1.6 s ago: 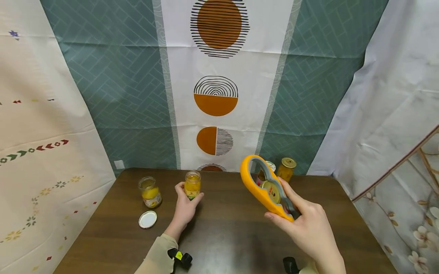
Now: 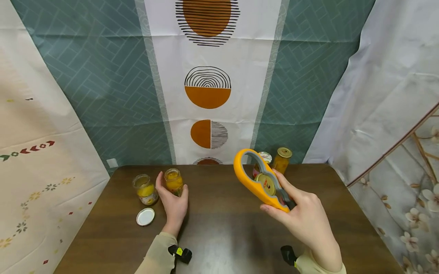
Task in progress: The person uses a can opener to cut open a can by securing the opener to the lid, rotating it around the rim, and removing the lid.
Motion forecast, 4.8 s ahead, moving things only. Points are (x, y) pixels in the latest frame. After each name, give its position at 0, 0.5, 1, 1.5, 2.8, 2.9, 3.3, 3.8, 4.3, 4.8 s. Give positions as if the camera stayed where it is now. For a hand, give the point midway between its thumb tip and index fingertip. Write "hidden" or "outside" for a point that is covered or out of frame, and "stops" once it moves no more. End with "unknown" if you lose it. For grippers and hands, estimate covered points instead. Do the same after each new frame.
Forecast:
orange and gray jar opener: (262, 181) (261, 181) (248, 185) (243, 191) (244, 196) (245, 194) (249, 189) (253, 184) (258, 180) (257, 181)
gold jar lid: (266, 184) (266, 182) (252, 188) (245, 193) (248, 198) (247, 198) (232, 204) (195, 199) (185, 200) (180, 207)
left hand: (171, 180) (183, 175) (237, 181) (244, 186) (245, 189) (244, 189) (231, 195) (198, 199) (189, 200) (185, 209)
right hand: (266, 191) (264, 190) (254, 193) (249, 199) (251, 202) (252, 201) (257, 195) (260, 192) (265, 188) (264, 189)

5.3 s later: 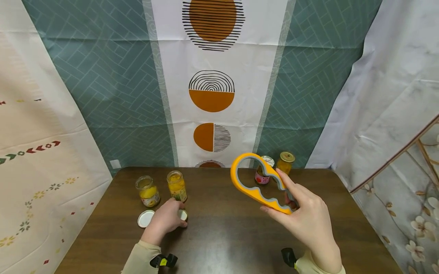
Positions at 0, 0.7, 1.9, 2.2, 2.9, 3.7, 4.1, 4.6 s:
orange and gray jar opener: (261, 183) (269, 183) (298, 177) (296, 178) (292, 179) (262, 195) stops
dark jar with pink label: (263, 173) (263, 173) (265, 170) (264, 169) (264, 173) (262, 209) stops
white patterned jar lid: (268, 161) (268, 161) (266, 161) (268, 161) (267, 165) (266, 199) stops
left hand: (184, 219) (185, 217) (257, 171) (264, 170) (266, 173) (265, 204) stops
right hand: (268, 193) (276, 190) (306, 187) (304, 187) (297, 187) (267, 201) (268, 192) (269, 196)

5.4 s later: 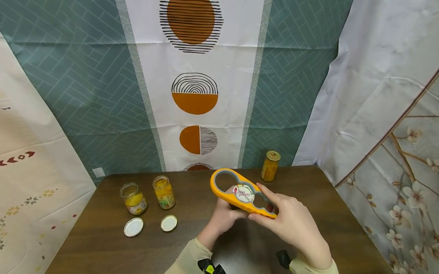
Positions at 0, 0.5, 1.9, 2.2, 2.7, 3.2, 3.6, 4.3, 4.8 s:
orange and gray jar opener: (242, 193) (242, 195) (242, 202) (244, 199) (249, 188) (254, 182) stops
dark jar with pink label: (239, 207) (238, 208) (241, 216) (241, 215) (237, 210) (231, 197) (218, 191) (203, 190) (200, 189)
white patterned jar lid: (244, 193) (244, 195) (243, 202) (245, 200) (251, 187) (255, 181) stops
left hand: (247, 202) (247, 207) (245, 219) (245, 220) (242, 211) (236, 197) (222, 190) (206, 189) (199, 187)
right hand: (251, 202) (252, 205) (254, 210) (255, 208) (260, 198) (263, 193) stops

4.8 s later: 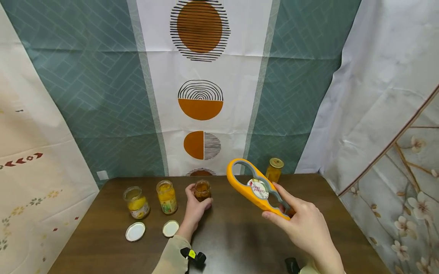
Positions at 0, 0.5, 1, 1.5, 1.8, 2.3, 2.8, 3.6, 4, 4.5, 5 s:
orange and gray jar opener: (258, 190) (256, 189) (255, 190) (254, 191) (245, 206) (240, 213) (241, 213) (256, 194) (256, 193) (259, 192) (268, 188)
white patterned jar lid: (258, 189) (257, 189) (256, 189) (255, 190) (248, 207) (244, 213) (236, 212) (209, 225) stops
left hand: (202, 192) (200, 183) (194, 176) (229, 187) (242, 197) (240, 207) (236, 212) (209, 230) (208, 229) (210, 228) (225, 219)
right hand: (267, 200) (265, 200) (265, 200) (263, 202) (258, 215) (254, 221) (255, 218) (269, 202) (269, 202) (272, 202) (281, 198)

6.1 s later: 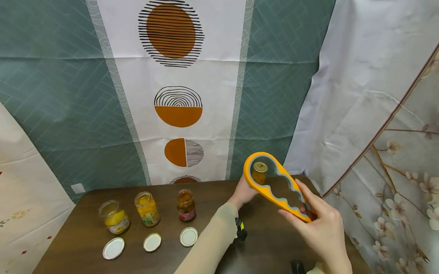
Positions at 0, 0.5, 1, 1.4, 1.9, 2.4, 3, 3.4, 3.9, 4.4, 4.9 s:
orange and gray jar opener: (276, 187) (281, 186) (281, 186) (275, 189) (246, 207) (240, 212) (239, 212) (240, 211) (238, 209) (236, 209) (236, 214)
tall orange-yellow fruit jar: (259, 176) (260, 177) (256, 182) (253, 189) (237, 222) (234, 226) (233, 225) (234, 224) (232, 222) (230, 221) (232, 227)
gold jar lid: (261, 167) (261, 168) (258, 172) (255, 181) (242, 208) (239, 215) (240, 215) (241, 213) (238, 210) (235, 209) (239, 213)
left hand: (260, 180) (259, 177) (255, 181) (255, 188) (245, 212) (241, 221) (240, 223) (240, 222) (242, 221) (241, 223) (240, 228)
right hand: (287, 199) (292, 198) (292, 198) (285, 200) (257, 214) (250, 216) (249, 212) (250, 211) (245, 214) (244, 215) (251, 211)

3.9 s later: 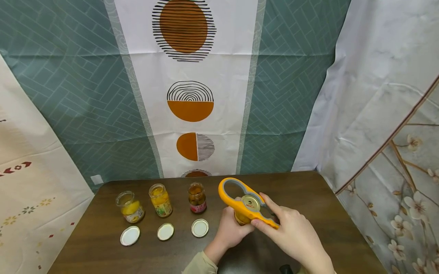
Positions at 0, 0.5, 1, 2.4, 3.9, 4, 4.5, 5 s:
orange and gray jar opener: (248, 203) (246, 203) (246, 207) (245, 209) (253, 206) (254, 205) (259, 198) (260, 198)
tall orange-yellow fruit jar: (244, 215) (242, 215) (243, 221) (241, 224) (242, 222) (243, 220) (236, 205) (228, 196)
gold jar lid: (250, 203) (246, 204) (250, 208) (248, 210) (256, 208) (257, 206) (262, 200) (263, 199)
left hand: (253, 215) (251, 217) (251, 221) (250, 225) (251, 223) (251, 218) (241, 201) (231, 195)
right hand: (256, 208) (254, 208) (262, 205) (253, 218) (262, 216) (263, 214) (267, 209) (268, 208)

